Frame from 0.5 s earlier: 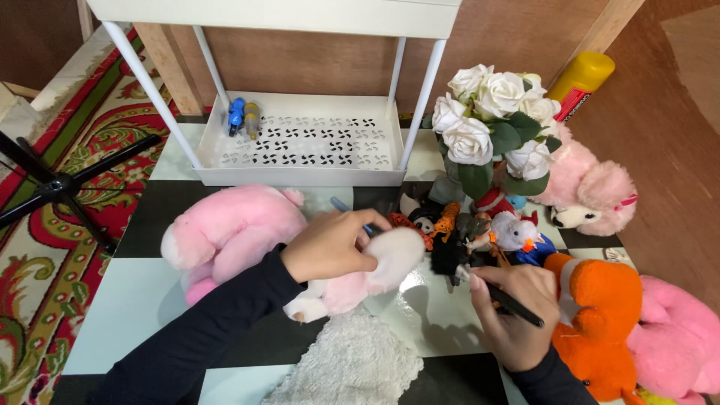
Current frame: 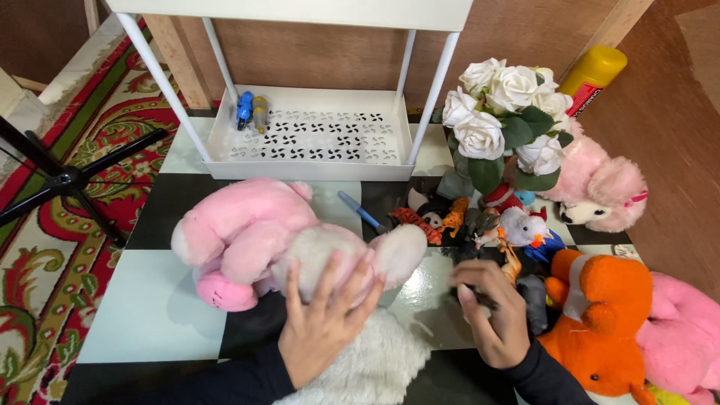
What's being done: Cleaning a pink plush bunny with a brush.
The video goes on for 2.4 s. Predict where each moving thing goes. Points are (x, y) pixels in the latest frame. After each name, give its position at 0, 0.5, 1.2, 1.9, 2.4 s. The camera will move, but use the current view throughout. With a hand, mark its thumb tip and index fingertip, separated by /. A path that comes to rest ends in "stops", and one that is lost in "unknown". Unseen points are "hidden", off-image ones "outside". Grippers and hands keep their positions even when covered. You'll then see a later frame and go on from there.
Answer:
pink plush bunny: (290, 250) (285, 241) (329, 200) (315, 210) (320, 211)
black makeup brush: (478, 295) (411, 279) (433, 296) (451, 283) (428, 265)
left hand: (362, 306)/(374, 270) (345, 299)/(370, 254) (344, 264)/(334, 243) (366, 316)/(355, 263) (366, 318)/(354, 267)
right hand: (464, 290)/(455, 280) (395, 288)/(401, 260) (401, 286)/(391, 293) (422, 282)/(415, 279) (434, 270)/(426, 255)

